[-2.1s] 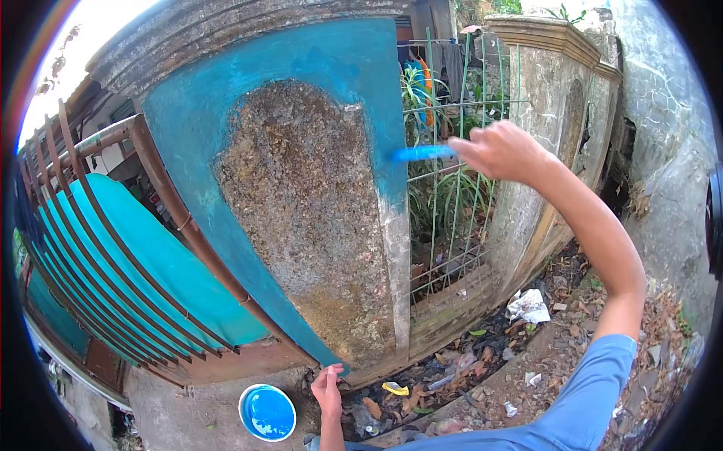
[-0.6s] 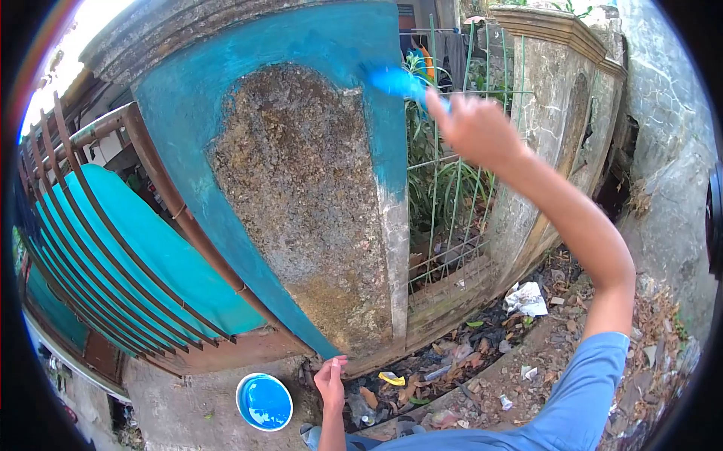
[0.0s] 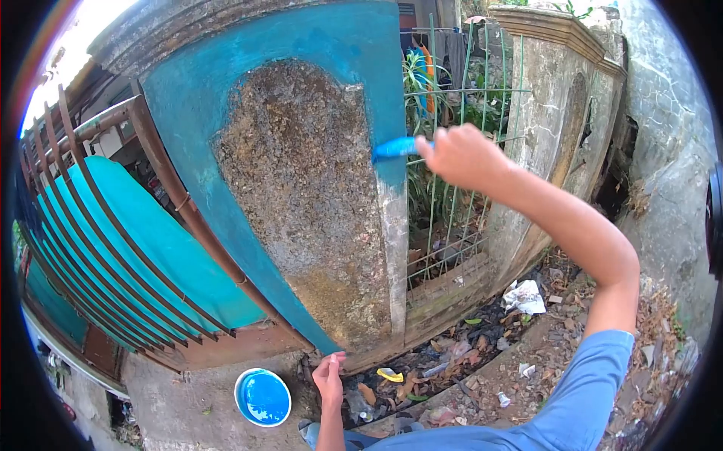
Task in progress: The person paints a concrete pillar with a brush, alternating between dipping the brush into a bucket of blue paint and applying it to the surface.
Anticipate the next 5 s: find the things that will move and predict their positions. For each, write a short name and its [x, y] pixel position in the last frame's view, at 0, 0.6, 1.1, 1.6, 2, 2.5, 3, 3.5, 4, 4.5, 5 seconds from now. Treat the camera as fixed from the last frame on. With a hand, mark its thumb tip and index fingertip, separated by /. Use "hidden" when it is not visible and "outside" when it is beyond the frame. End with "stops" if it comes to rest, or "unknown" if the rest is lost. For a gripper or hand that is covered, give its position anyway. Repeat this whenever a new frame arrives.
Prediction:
blue paintbrush: [403, 147] [408, 204] [410, 247] [401, 206] [403, 208] [399, 284] [398, 196] [404, 294] [402, 230] [402, 282] [319, 402]
left hand: [332, 357]/[344, 359] [327, 363]/[338, 365] [352, 358]/[361, 360] [340, 356]/[350, 358] [338, 359]/[348, 361] [348, 346]/[361, 349] [353, 334]/[365, 337] [344, 340]/[354, 341] [341, 343]/[351, 345] [323, 352]/[333, 353] [275, 402]/[282, 408]
right hand: [438, 155]/[426, 139] [438, 226]/[426, 206] [421, 269]/[421, 278] [409, 222]/[405, 232] [411, 230]/[407, 245] [402, 292]/[400, 304] [411, 223]/[399, 232] [408, 302]/[404, 315] [410, 246]/[401, 259] [408, 294]/[404, 304] [328, 402]/[336, 408]

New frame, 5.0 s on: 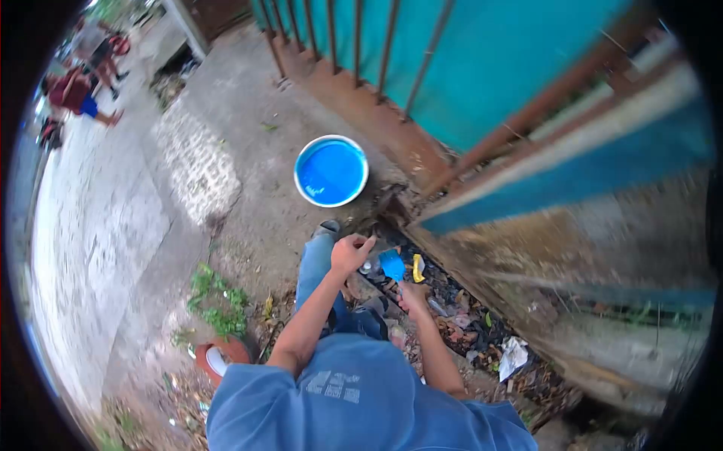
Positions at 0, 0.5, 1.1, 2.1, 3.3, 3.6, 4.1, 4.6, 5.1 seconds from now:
blue paintbrush: [394, 269] [324, 189] [321, 189] [334, 185] [494, 291] [525, 341] [579, 325] [649, 351] [543, 315]
left hand: [374, 240]/[368, 245] [316, 207]/[320, 210] [317, 198]/[319, 203] [322, 202]/[325, 209] [419, 230]/[425, 238] [488, 293]/[486, 300] [501, 315]/[495, 317] [503, 326]/[495, 324] [482, 318]/[476, 318]
right hand: [401, 280]/[398, 290] [330, 195]/[334, 198] [323, 192]/[328, 195] [338, 191]/[342, 199] [487, 314]/[475, 323] [513, 355]/[502, 358] [568, 337]/[559, 339] [627, 367]/[622, 362] [536, 324]/[530, 322]

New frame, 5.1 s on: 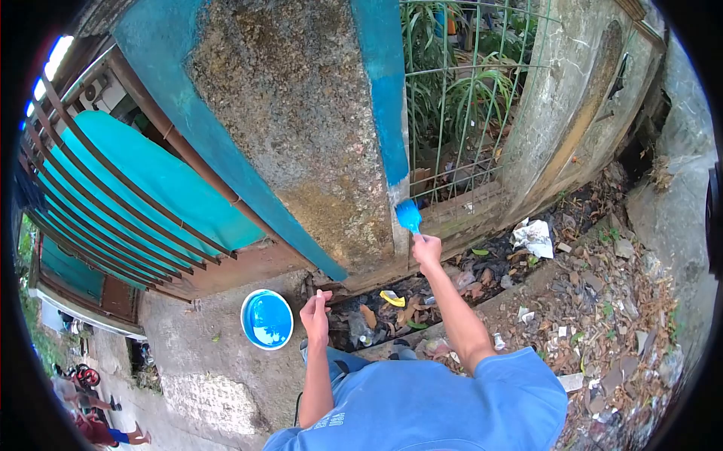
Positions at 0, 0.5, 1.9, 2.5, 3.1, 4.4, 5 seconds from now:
blue paintbrush: [411, 220] [404, 160] [407, 153] [410, 160] [401, 148] [397, 121] [398, 160]
left hand: [318, 292]/[330, 294] [311, 290]/[322, 291] [306, 291]/[317, 292] [305, 293]/[318, 295] [305, 291]/[318, 294] [330, 277]/[343, 280] [322, 281]/[335, 283]
right hand: [415, 230]/[413, 236] [413, 171]/[409, 183] [416, 168]/[411, 177] [417, 181]/[412, 185] [411, 164]/[406, 170] [409, 146]/[400, 155] [406, 185]/[402, 189]

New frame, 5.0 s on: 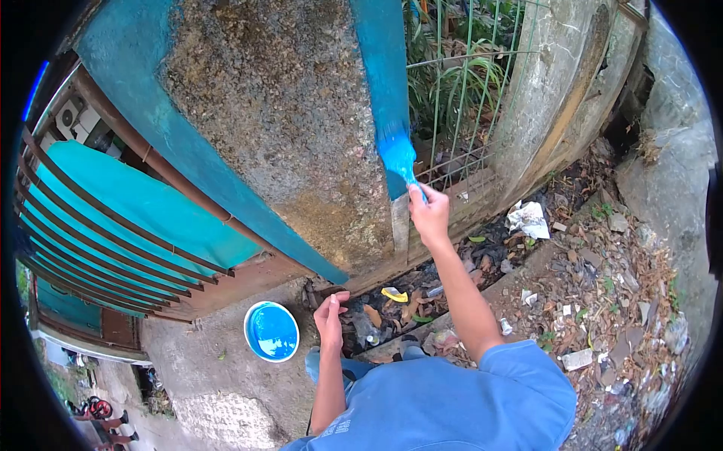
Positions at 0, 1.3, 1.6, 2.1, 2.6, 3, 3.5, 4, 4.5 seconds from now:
blue paintbrush: [402, 161] [410, 148] [419, 128] [408, 100] [411, 246] [407, 205] [407, 223] [408, 155] [405, 193]
left hand: [333, 296]/[347, 296] [338, 295]/[350, 294] [342, 293]/[354, 293] [349, 296]/[362, 298] [360, 300]/[370, 301] [356, 306]/[368, 308] [351, 305]/[363, 308] [344, 298]/[360, 298] [335, 315]/[350, 312]
right hand: [413, 187]/[408, 191] [430, 170]/[437, 170] [443, 142]/[449, 147] [429, 134]/[427, 130] [414, 256]/[415, 258] [414, 223]/[412, 222] [414, 239]/[413, 238] [422, 181]/[415, 183] [413, 212]/[412, 212]

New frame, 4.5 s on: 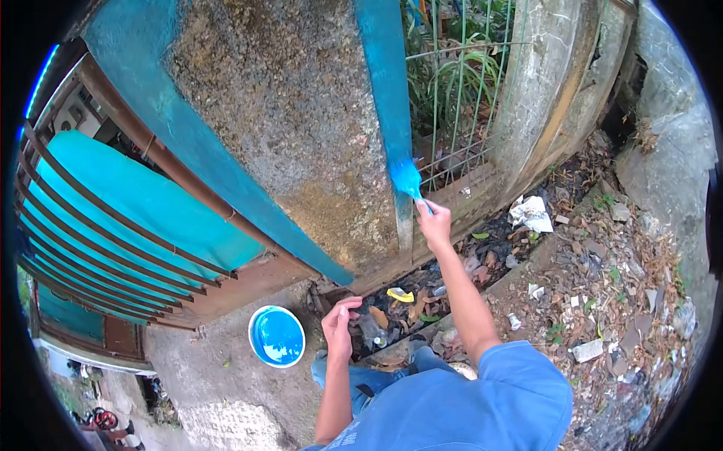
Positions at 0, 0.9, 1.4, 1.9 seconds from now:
blue paintbrush: [409, 183] [410, 151] [411, 238] [413, 208]
left hand: [343, 306]/[359, 304] [350, 300]/[362, 299] [363, 300]/[373, 302] [361, 293]/[372, 296]
right hand: [418, 201]/[417, 201] [422, 185]/[418, 182] [418, 248]/[418, 250] [420, 221]/[417, 222]

